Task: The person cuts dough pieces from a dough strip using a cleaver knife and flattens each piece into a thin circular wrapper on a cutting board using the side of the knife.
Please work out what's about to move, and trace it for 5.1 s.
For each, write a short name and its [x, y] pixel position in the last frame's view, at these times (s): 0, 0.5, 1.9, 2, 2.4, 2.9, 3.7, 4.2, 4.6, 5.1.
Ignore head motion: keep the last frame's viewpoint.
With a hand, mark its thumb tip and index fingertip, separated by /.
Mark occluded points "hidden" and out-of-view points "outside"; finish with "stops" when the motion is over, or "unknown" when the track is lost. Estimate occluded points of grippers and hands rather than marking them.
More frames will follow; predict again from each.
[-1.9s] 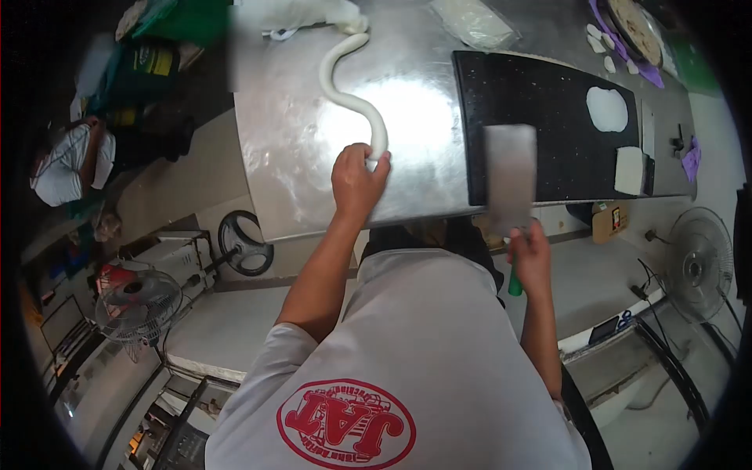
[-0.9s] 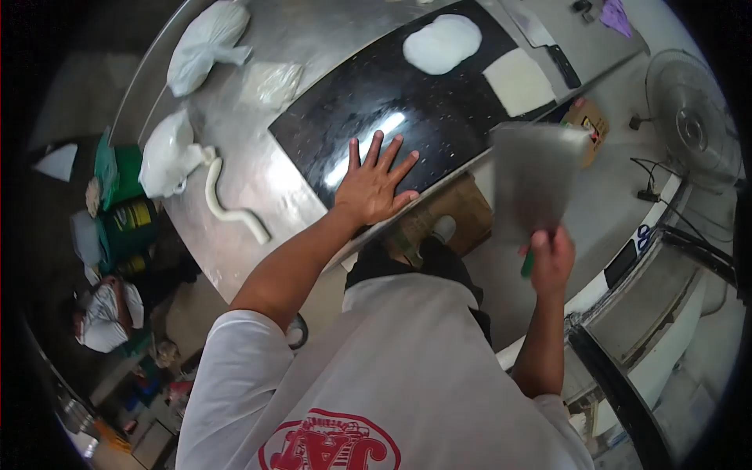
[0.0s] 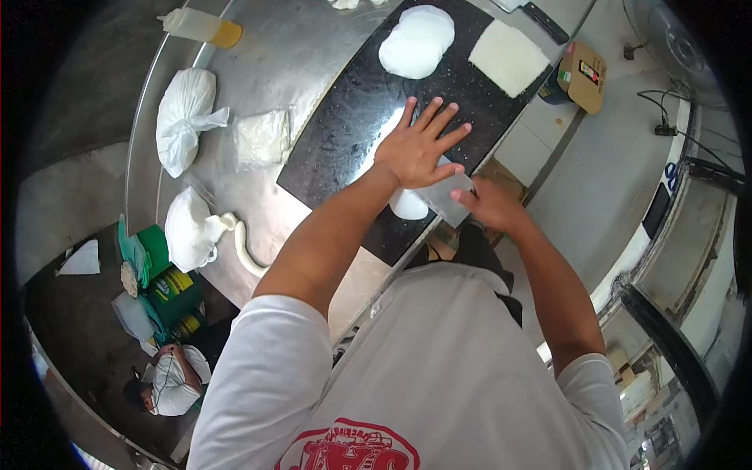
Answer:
green-handled cleaver: [447, 197] [444, 196] [463, 175] [455, 210] [469, 174] [467, 168] [433, 253] [513, 140] [515, 81] [354, 262]
long dough strip: [244, 257] [244, 257] [244, 257] [244, 257] [244, 257] [244, 257] [244, 257] [244, 257] [244, 257] [266, 274]
white dough piece: [409, 206] [409, 206] [409, 206] [409, 206] [409, 206] [409, 206] [410, 246] [414, 64] hidden hidden
left hand: [461, 166]/[466, 125] [459, 175]/[467, 136] [475, 156]/[477, 115] [472, 189]/[477, 146] [484, 162]/[488, 117] [478, 154]/[488, 112] [412, 225]/[411, 206] [394, 58]/[388, 51] [372, 212]/[356, 200] [306, 292]/[297, 295]
right hand: [453, 196]/[465, 192] [450, 220]/[467, 187] [474, 198]/[485, 170] [467, 231]/[472, 203] [477, 200]/[488, 172] [476, 183]/[494, 157] [442, 267]/[449, 251] [542, 182]/[545, 171] [530, 106]/[527, 112] [390, 281]/[392, 275]

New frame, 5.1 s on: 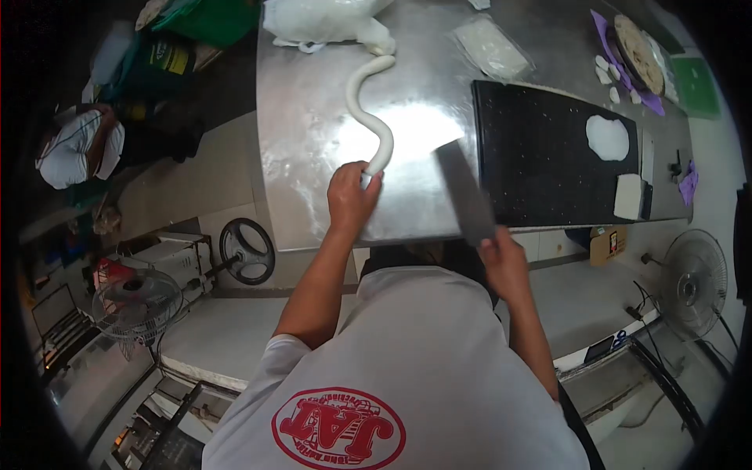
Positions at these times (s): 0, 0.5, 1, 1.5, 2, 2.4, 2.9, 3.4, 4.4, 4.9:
green-handled cleaver: [466, 197] [423, 214] [643, 257] [519, 245] [507, 247] [536, 227] [530, 237] [533, 246] [578, 209] [509, 225]
long dough strip: [368, 119] [370, 98] stops
white dough piece: hidden [354, 168] hidden hidden hidden [571, 210] [571, 210] [571, 210] [571, 210] [540, 201]
left hand: [379, 174]/[366, 169] [358, 164]/[353, 163] [551, 220]/[563, 190] [541, 235]/[561, 214] [520, 253]/[541, 242] [552, 227]/[573, 215] [546, 236]/[566, 221] [546, 245]/[562, 227] [606, 183]/[616, 160] [516, 195]/[527, 178]
right hand: [486, 239]/[489, 236] [457, 250]/[459, 240] [630, 277]/[621, 271] [526, 256]/[524, 246] [504, 261]/[510, 257] [528, 241]/[539, 231] [522, 255]/[534, 247] [528, 261]/[533, 246] [553, 231]/[563, 235] [510, 245]/[514, 240]

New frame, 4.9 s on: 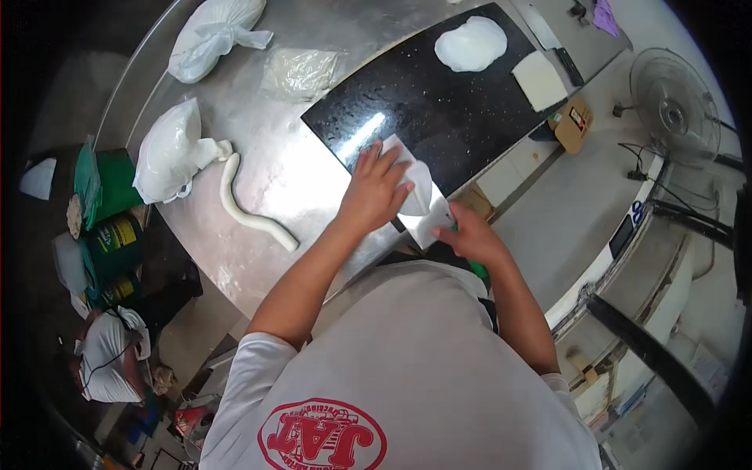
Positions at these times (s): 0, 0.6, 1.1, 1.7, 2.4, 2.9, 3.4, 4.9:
green-handled cleaver: [423, 211] [523, 152] [535, 101] [311, 264] [497, 205] [535, 118] [462, 181] [471, 180]
long dough strip: [239, 214] [239, 214] [239, 214] [240, 231] [237, 202] stops
white dough piece: [412, 189] [512, 62] hidden hidden hidden hidden hidden hidden
left hand: [406, 185]/[406, 160] [467, 50]/[459, 36] [376, 189]/[358, 173] [282, 259]/[271, 259] [426, 198]/[419, 166] [476, 160]/[471, 125] [481, 160]/[492, 125] [486, 165]/[498, 134]
right hand: [434, 232]/[440, 220] [547, 189]/[547, 184] [538, 127]/[535, 133] [350, 270]/[348, 265] [523, 244]/[523, 245] [536, 141]/[532, 147] [468, 181]/[469, 178] [473, 199]/[485, 179]

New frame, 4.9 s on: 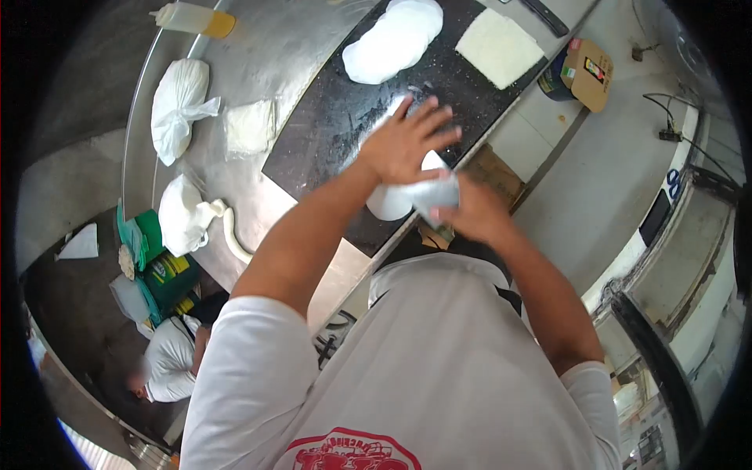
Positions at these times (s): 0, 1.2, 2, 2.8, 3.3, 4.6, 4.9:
green-handled cleaver: [432, 194] [434, 154] [419, 179] [494, 88] [280, 291] [517, 128] [519, 164]
long dough strip: [234, 244] [234, 244] [234, 244] [242, 261] [245, 255] [241, 249] [241, 249]
white dough piece: [389, 202] [389, 202] [434, 207] hidden hidden hidden hidden
white dough piece: hidden hidden hidden hidden [284, 291] [382, 205] [382, 205]
left hand: [445, 175]/[456, 132] [383, 133]/[371, 106] [425, 192]/[428, 178] [296, 259]/[289, 269] [285, 284]/[277, 284] [418, 158]/[403, 121] [431, 25]/outside
right hand: [437, 215]/[456, 185] [430, 209]/[454, 191] [459, 224]/[466, 207] [504, 121]/[504, 128] [316, 291]/[312, 286] [523, 160]/[521, 167] [523, 202]/[523, 205]

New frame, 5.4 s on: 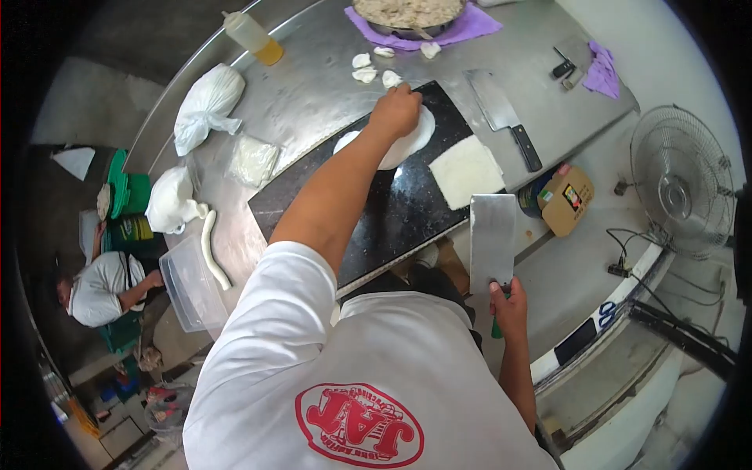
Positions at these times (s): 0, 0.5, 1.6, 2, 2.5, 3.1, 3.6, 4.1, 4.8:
green-handled cleaver: [492, 247] [490, 252] [382, 249] [297, 263] [370, 270] [502, 255] [363, 295] [352, 298] [367, 279]
stack of round dough wrappers: [399, 139] [403, 137] [255, 205] [156, 284] [194, 282] [194, 282] [194, 282] [194, 282] hidden
left hand: [417, 110]/[415, 103] [419, 110]/[422, 106] [219, 226]/[216, 211] [143, 296]/[136, 292] [258, 309]/[256, 295] [367, 268]/[371, 231] [364, 286]/[381, 255] [360, 296]/[385, 266] [374, 277]/[397, 251]
right hand: [492, 281]/[495, 284] [491, 290]/[494, 290] [393, 291]/[399, 287] [315, 295]/[320, 293] [368, 309]/[375, 310] [477, 294]/[474, 290] [374, 306]/[381, 302] [353, 312]/[364, 297] [363, 300]/[392, 286]

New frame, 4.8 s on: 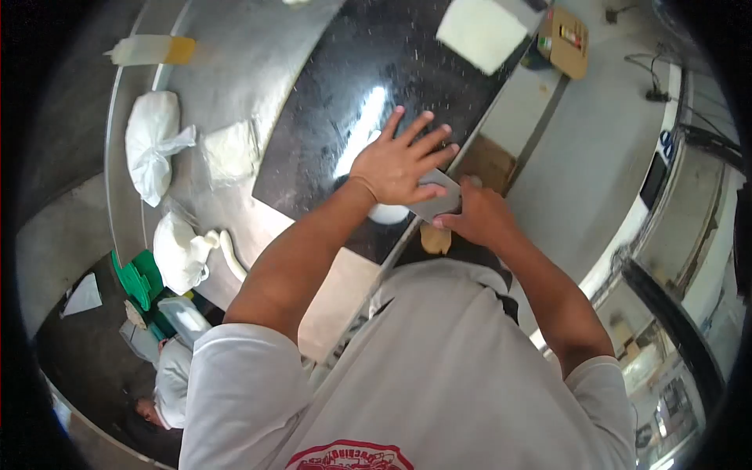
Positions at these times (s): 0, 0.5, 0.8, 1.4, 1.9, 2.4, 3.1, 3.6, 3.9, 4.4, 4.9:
green-handled cleaver: [432, 197] [435, 181] [444, 229] [454, 191] [445, 185] [444, 238] [440, 197] [536, 63] [489, 65] [481, 143] [543, 112]
long dough strip: [231, 260] [231, 260] [231, 260] [231, 260] [231, 260] [231, 260] [231, 260] [231, 260] [240, 273] stops
white dough piece: [388, 213] [388, 213] [388, 213] [388, 213] [388, 213] [389, 204] [418, 108] outside outside outside outside
left hand: [441, 192]/[451, 149] [445, 170]/[452, 125] [456, 227]/[466, 183] [469, 183]/[474, 138] [457, 174]/[466, 127] [400, 180]/[384, 172] [410, 87]/[391, 62] [399, 133]/[389, 124] [289, 283]/[282, 283] [349, 196]/[330, 174] outside
right hand: [441, 225]/[461, 192] [446, 201]/[466, 171] [450, 249]/[468, 213] [465, 215]/[478, 181] [453, 207]/[470, 172] [458, 280]/[471, 259] [484, 216]/[490, 199] [551, 102]/[542, 108] [505, 100]/[504, 105] [493, 184]/[493, 186] [554, 157]/[557, 160]

